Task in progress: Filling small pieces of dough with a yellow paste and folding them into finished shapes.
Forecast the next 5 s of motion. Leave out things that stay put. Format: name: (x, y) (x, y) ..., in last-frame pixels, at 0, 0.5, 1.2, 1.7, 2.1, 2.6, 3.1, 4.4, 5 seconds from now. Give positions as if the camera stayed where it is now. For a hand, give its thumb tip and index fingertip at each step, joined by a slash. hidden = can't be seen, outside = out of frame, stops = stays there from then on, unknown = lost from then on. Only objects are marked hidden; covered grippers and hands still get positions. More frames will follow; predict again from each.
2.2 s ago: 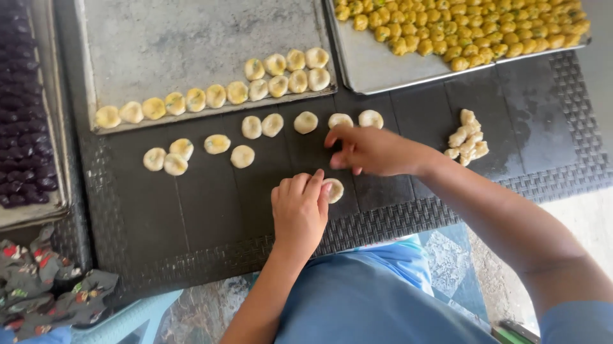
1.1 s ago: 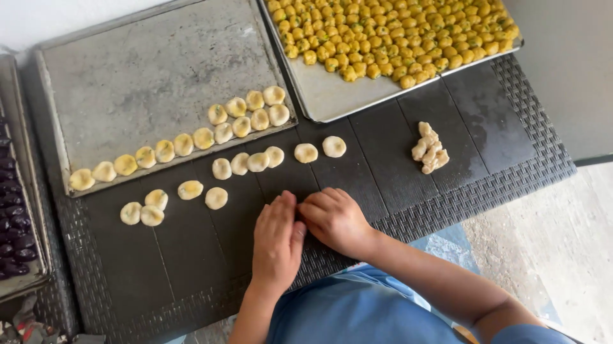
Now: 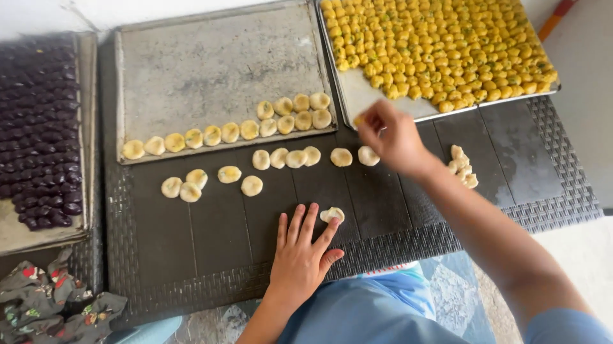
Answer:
filled dough round: (332, 216) (334, 216) (339, 216) (348, 207) (333, 209) (337, 207) (339, 211) (400, 142) (400, 142)
yellow paste ball: (361, 121) (337, 215) (340, 218) (346, 209) hidden hidden hidden hidden hidden
left hand: (344, 253)/(339, 218) (330, 214)/(331, 211) (336, 223)/(332, 211) (352, 215)/(344, 194) (341, 216)/(338, 211) (337, 215)/(337, 189) (338, 223)/(329, 198) (328, 225)/(328, 212) (351, 218)/(353, 204)
right hand: (360, 124)/(366, 126) (338, 222)/(337, 215) (334, 231)/(336, 209) (350, 205)/(345, 198) (335, 210)/(336, 202) (341, 209)/(343, 193) (337, 219)/(331, 190) (446, 146)/(446, 144) (352, 212)/(346, 194)

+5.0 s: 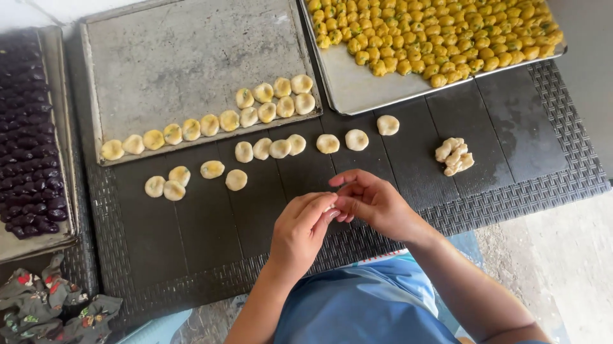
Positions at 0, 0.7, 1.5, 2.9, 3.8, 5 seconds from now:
filled dough round: (334, 204) (322, 201) (320, 205) (327, 214) (331, 215) (325, 203)
yellow paste ball: hidden hidden hidden (333, 202) (334, 219) hidden
left hand: (336, 210)/(337, 195) (274, 198)/(273, 193) (302, 212)/(302, 196) (325, 210)/(323, 206) (324, 222)/(324, 214) (327, 206)/(321, 205)
right hand: (338, 203)/(331, 184) (344, 204)/(338, 198) (319, 209)/(318, 196) (331, 209)/(329, 194) (333, 228)/(326, 208) (330, 203)/(329, 201)

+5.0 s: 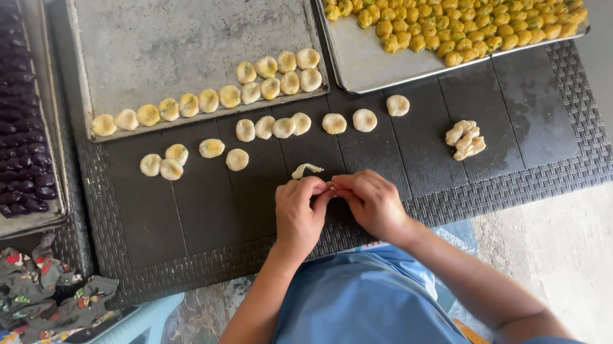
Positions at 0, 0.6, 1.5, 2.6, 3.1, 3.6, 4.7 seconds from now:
filled dough round: (330, 187) (333, 192) (343, 181) (423, 101) stops
filled dough round: (306, 169) (306, 169) (315, 169) hidden (327, 181) stops
yellow paste ball: hidden hidden hidden hidden hidden (392, 47) (325, 187)
left hand: (332, 191)/(326, 189) (326, 197)/(321, 178) (321, 176)/(317, 168) (339, 211)/(325, 173) (333, 206)/(323, 181) (332, 206)/(323, 179) (321, 177)/(320, 176)
right hand: (336, 188)/(335, 186) (327, 197)/(327, 168) (354, 183)/(346, 175) (331, 206)/(324, 184) (373, 60)/(373, 39) (390, 51)/(395, 46) (330, 196)/(328, 184)

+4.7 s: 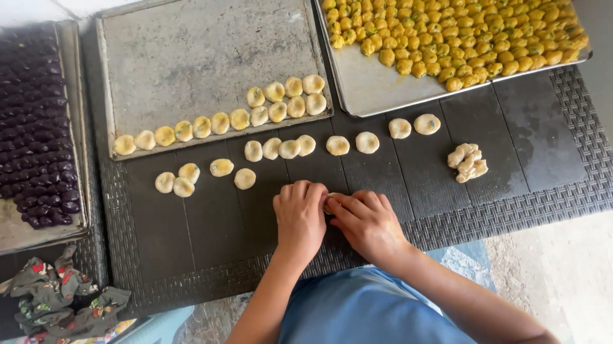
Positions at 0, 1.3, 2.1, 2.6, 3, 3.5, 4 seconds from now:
filled dough round: (328, 205) (317, 212) (321, 208) (319, 209) (325, 208) (341, 207) (338, 177)
yellow paste ball: (328, 207) (317, 214) hidden hidden hidden hidden hidden
left hand: (325, 196)/(324, 195) (313, 209)/(308, 202) (314, 213)/(299, 181) (307, 218)/(304, 195) (317, 208)/(314, 201) (349, 210)/(342, 196) (342, 167)/(341, 166)
right hand: (332, 217)/(331, 205) (317, 216)/(315, 204) (314, 205)/(315, 179) (320, 216)/(316, 189) (337, 162)/(333, 152) (437, 123)/(446, 109) (439, 115)/(427, 109)

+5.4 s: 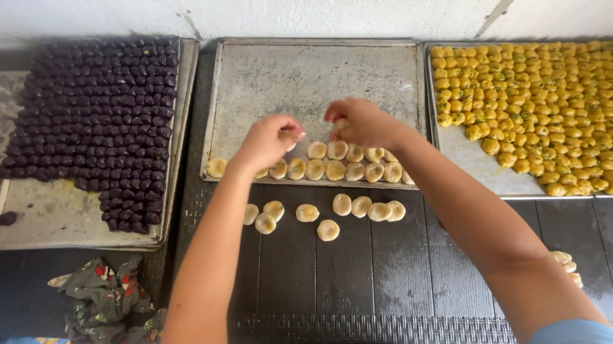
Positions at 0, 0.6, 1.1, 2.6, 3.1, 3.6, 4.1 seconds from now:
filled dough round: (249, 214) (249, 214) (249, 214) (220, 209) (218, 173) (215, 143) (222, 147)
filled dough round: (274, 210) (274, 210) (274, 210) (271, 214) (255, 148) stops
filled dough round: (265, 224) (265, 224) (265, 224) (239, 208) (236, 149) stops
filled dough round: (306, 213) (306, 213) (306, 213) (265, 223) (260, 133) (262, 133) (377, 120)
filled dough round: (288, 142) (277, 150) hidden (316, 150) stops
filled dough round: (340, 125) (298, 148) hidden (336, 151) stops
left hand: (301, 141)/(303, 135) (277, 150)/(277, 142) (283, 153)/(279, 142) (242, 212)/(243, 194) (240, 152)/(238, 141) (218, 142)/(220, 128) (222, 143)/(224, 137)
right hand: (332, 139)/(325, 125) (298, 147)/(297, 139) (292, 151)/(293, 138) (266, 230)/(264, 211) (252, 154)/(253, 141) (258, 141)/(251, 131) (377, 125)/(374, 105)

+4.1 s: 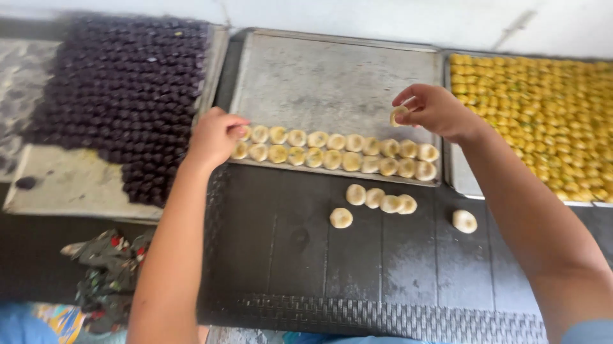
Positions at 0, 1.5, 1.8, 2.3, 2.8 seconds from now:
filled dough round: (399, 116) (438, 137) stops
filled dough round: (341, 218) (362, 143) (377, 121) (371, 119) (373, 130)
filled dough round: (355, 195) (381, 151) (388, 131) stops
filled dough round: (465, 221) (440, 160) (406, 132) (413, 132) (413, 132)
left hand: (243, 130)/(246, 124) (389, 153)/(384, 134) (396, 133)/(391, 118) (381, 125)/(384, 111) (382, 128)/(379, 123)
right hand: (398, 122)/(396, 103) (443, 165)/(433, 155) (402, 133)/(402, 122) (426, 141)/(420, 133) (455, 217)/(448, 206)

